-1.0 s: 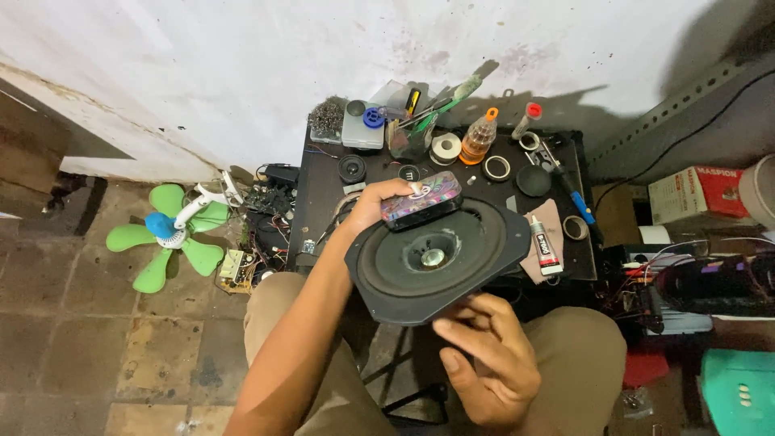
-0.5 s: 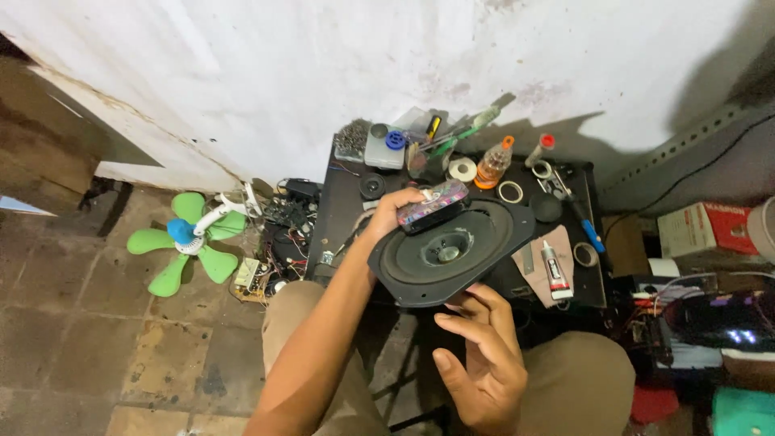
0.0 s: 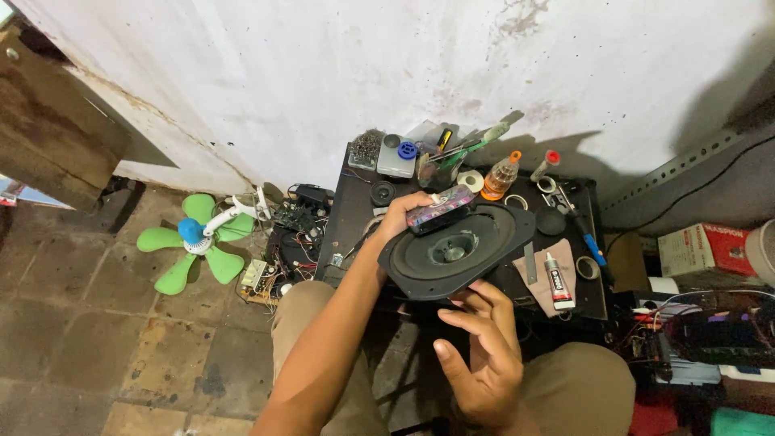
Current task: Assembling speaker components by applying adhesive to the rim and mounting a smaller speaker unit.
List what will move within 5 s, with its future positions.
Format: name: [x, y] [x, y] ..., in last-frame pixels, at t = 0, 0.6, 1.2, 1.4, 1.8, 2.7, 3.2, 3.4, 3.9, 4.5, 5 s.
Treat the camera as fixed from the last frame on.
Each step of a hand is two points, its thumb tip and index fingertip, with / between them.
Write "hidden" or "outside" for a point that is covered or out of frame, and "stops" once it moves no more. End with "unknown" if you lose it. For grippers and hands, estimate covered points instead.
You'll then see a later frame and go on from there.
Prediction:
large black oval speaker: [454, 251] [450, 256] [452, 260] [456, 260] [476, 250] [503, 237] [495, 235] stops
colorful patterned rectangular speaker case: [440, 208] [443, 211] [444, 212] [448, 211] [452, 203] [470, 211] [466, 210] [465, 211] [466, 208] [458, 208] [466, 209]
small round black speaker: [383, 193] [383, 193] [383, 193] [383, 193] [383, 193] [383, 193] [383, 193] [383, 193] [374, 185] [362, 176] [476, 164]
left hand: [424, 200]/[433, 203] [426, 202]/[436, 201] [430, 202]/[445, 208] [431, 201]/[443, 202] [435, 198]/[445, 201] [469, 208]/[466, 218] [464, 206]/[459, 209] [463, 206]/[454, 208] [467, 201]/[454, 203] [471, 203]/[457, 205] [459, 206]/[456, 209]
right hand: [436, 345]/[438, 315] [418, 357]/[424, 327] [416, 362]/[423, 333] [423, 360]/[430, 331] [501, 335]/[498, 306] [569, 252]/[568, 263] [546, 260]/[549, 264] [563, 259]/[590, 248] [373, 191]/[382, 176] [361, 185]/[369, 174] [474, 184]/[473, 144]

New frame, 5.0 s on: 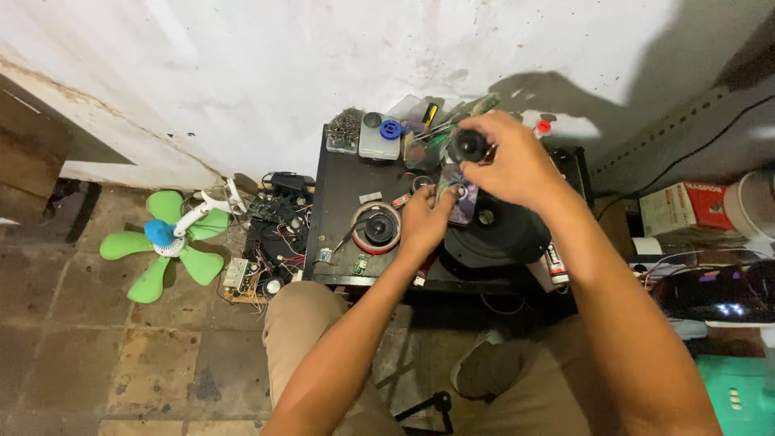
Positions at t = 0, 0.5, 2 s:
small round black speaker: [469, 147] [465, 170] [467, 175]
left hand: [452, 191]/[447, 193] [453, 191]/[447, 194] [452, 196]/[433, 209]
right hand: [470, 168]/[465, 126] [481, 183]/[464, 146] [381, 246]/[382, 253]

